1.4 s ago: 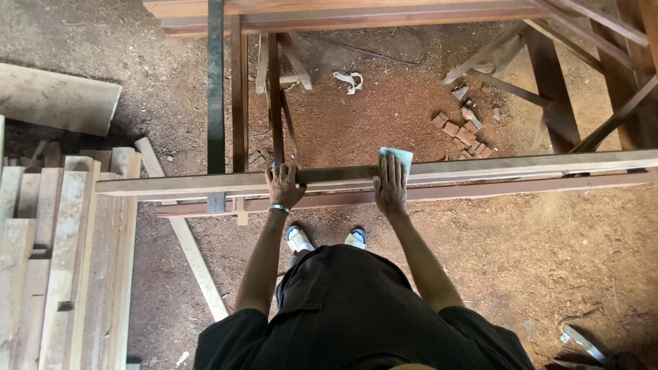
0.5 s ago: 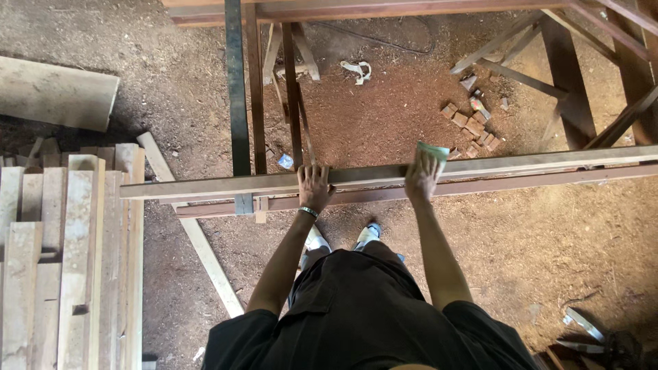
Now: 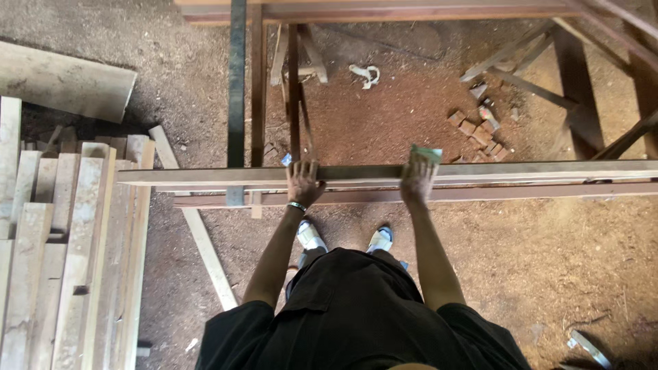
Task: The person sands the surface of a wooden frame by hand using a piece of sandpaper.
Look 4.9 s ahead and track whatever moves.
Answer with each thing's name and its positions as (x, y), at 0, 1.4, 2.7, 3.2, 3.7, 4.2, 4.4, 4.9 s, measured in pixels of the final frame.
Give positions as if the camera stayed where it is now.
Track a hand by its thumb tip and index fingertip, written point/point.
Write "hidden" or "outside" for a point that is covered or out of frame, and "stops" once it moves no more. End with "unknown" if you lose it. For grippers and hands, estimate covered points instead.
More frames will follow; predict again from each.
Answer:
light blue-green sandpaper: (426, 158) (431, 152) (463, 154) (474, 147) (482, 150) (511, 150) (473, 151) (493, 145)
left hand: (324, 182)/(315, 159) (369, 181)/(360, 159) (366, 176)/(366, 154) (412, 174)/(406, 150) stops
right hand: (406, 163)/(415, 146) (408, 164)/(417, 146) (448, 170)/(450, 151) (462, 160)/(462, 148) (467, 158)/(471, 139) (488, 148)/(497, 133) (458, 158)/(458, 141) (475, 140)/(474, 140)

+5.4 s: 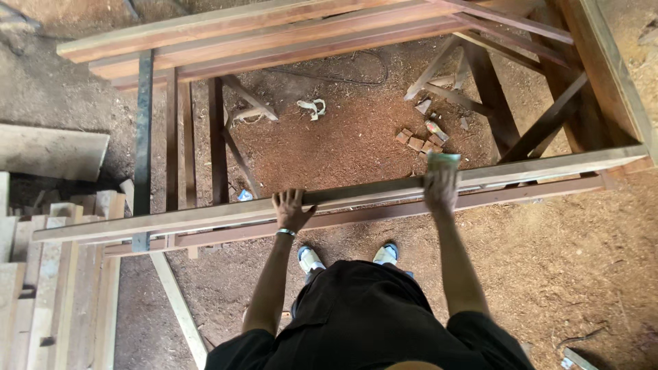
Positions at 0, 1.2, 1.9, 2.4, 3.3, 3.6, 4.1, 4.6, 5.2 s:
light blue-green sandpaper: (443, 164) (447, 174) (455, 170) (469, 153) (511, 147) (479, 158) (512, 147) (521, 137) (556, 133)
left hand: (317, 208)/(302, 190) (323, 212)/(305, 194) (326, 212)/(306, 194) (431, 191)/(414, 179) (444, 185)/(425, 171) (447, 184)/(427, 173) (436, 169)/(422, 174) (489, 175)/(472, 153) (489, 170)/(474, 156)
right hand: (431, 166)/(429, 162) (441, 187)/(438, 170) (449, 188)/(442, 172) (464, 173)/(464, 158) (501, 160)/(499, 143) (474, 179)/(470, 160) (501, 162)/(501, 144) (512, 151)/(509, 138) (552, 155)/(551, 137)

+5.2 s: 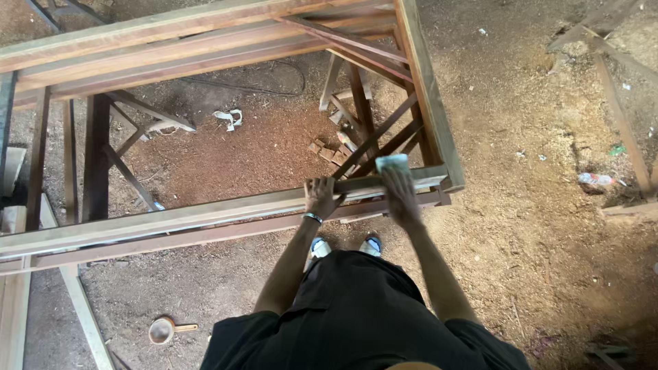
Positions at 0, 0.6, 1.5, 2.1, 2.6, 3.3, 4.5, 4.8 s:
light blue-green sandpaper: (393, 165) (417, 166) (443, 144) (446, 144) (436, 142) (439, 136) (438, 108) (423, 121)
left hand: (345, 196)/(333, 181) (349, 196)/(335, 182) (406, 186)/(391, 163) (418, 188)/(398, 164) (437, 191)/(408, 168) (456, 170)/(430, 162) (467, 167)/(440, 166) (445, 166)/(432, 160)
right hand: (388, 187)/(390, 168) (424, 183)/(409, 168) (437, 170)/(434, 151) (447, 177)/(441, 156) (438, 167)/(433, 148) (452, 154)/(437, 142) (453, 120)/(435, 117) (438, 135)/(420, 132)

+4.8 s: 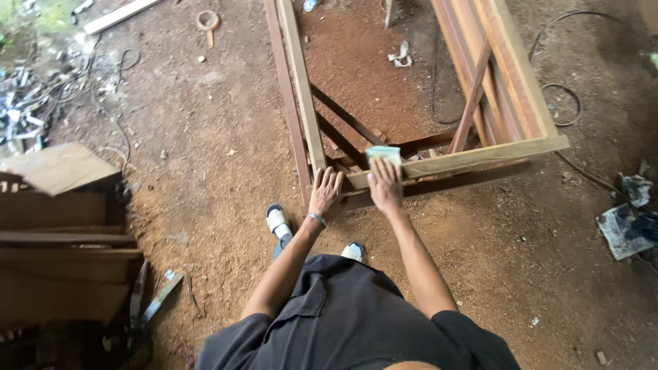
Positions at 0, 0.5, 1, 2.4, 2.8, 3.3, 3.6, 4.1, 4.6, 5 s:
light blue-green sandpaper: (383, 157) (385, 157) (413, 157) (429, 151) (469, 143) (488, 133) (466, 144) (476, 130) (482, 134) (515, 128)
left hand: (339, 187)/(340, 166) (349, 194)/(342, 171) (345, 193)/(342, 170) (379, 183)/(380, 154) (395, 188)/(381, 161) (400, 179)/(386, 159) (435, 176)/(425, 148) (425, 166)/(414, 143) (431, 169)/(421, 146) (430, 172)/(422, 149)
right hand: (370, 174)/(373, 157) (370, 168)/(374, 152) (399, 164)/(400, 153) (424, 166)/(422, 152) (458, 154)/(457, 146) (479, 153)/(477, 137) (465, 165)/(461, 149) (472, 153)/(468, 136) (476, 151)/(473, 136) (496, 144)/(502, 127)

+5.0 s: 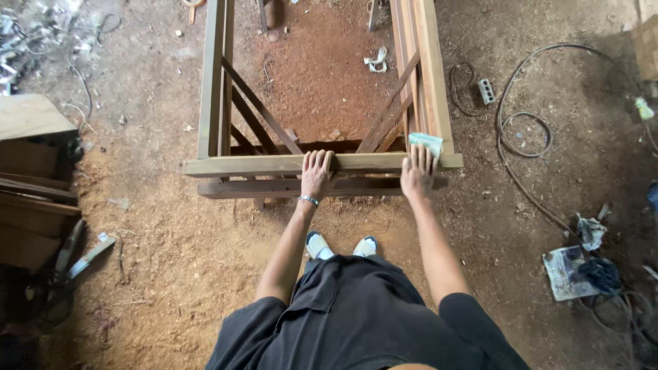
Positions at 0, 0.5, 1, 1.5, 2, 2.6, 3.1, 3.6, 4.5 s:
light blue-green sandpaper: (426, 145) (453, 160) (453, 152) (432, 137) (432, 136) (423, 115) (409, 131) (408, 153) (417, 141)
left hand: (338, 174)/(330, 149) (339, 180)/(336, 156) (345, 178)/(331, 154) (389, 173)/(384, 145) (390, 171)/(384, 147) (400, 173)/(391, 151) (415, 180)/(386, 157) (396, 187)/(377, 159) (393, 181)/(392, 156)
right hand: (406, 158)/(415, 142) (433, 170)/(445, 157) (435, 170)/(443, 152) (420, 159)/(422, 140) (424, 157)/(422, 139) (414, 135)/(412, 117) (412, 154)/(402, 143) (426, 165)/(404, 165) (408, 161)/(406, 143)

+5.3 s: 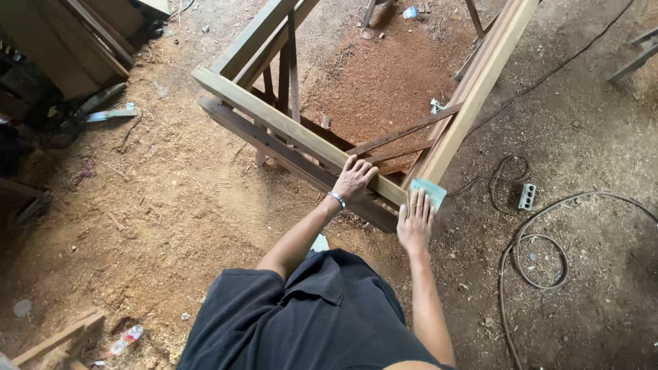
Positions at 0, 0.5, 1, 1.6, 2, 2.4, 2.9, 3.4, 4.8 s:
light blue-green sandpaper: (427, 194) (445, 191) (449, 192) (442, 194) (445, 200) (443, 192) (442, 193) (436, 195) (438, 206)
left hand: (364, 185)/(376, 168) (387, 172)/(395, 157) (396, 193)/(393, 162) (389, 195)/(397, 169) (385, 204)/(396, 172) (351, 185)/(363, 158) (356, 181)/(364, 154) stops
right hand: (403, 207)/(417, 190) (419, 205)/(435, 187) (423, 205)/(438, 188) (413, 196)/(434, 184) (419, 194)/(440, 187) (419, 185)/(437, 180) (416, 189)/(435, 180) (406, 205)/(423, 188) (412, 221)/(426, 202)

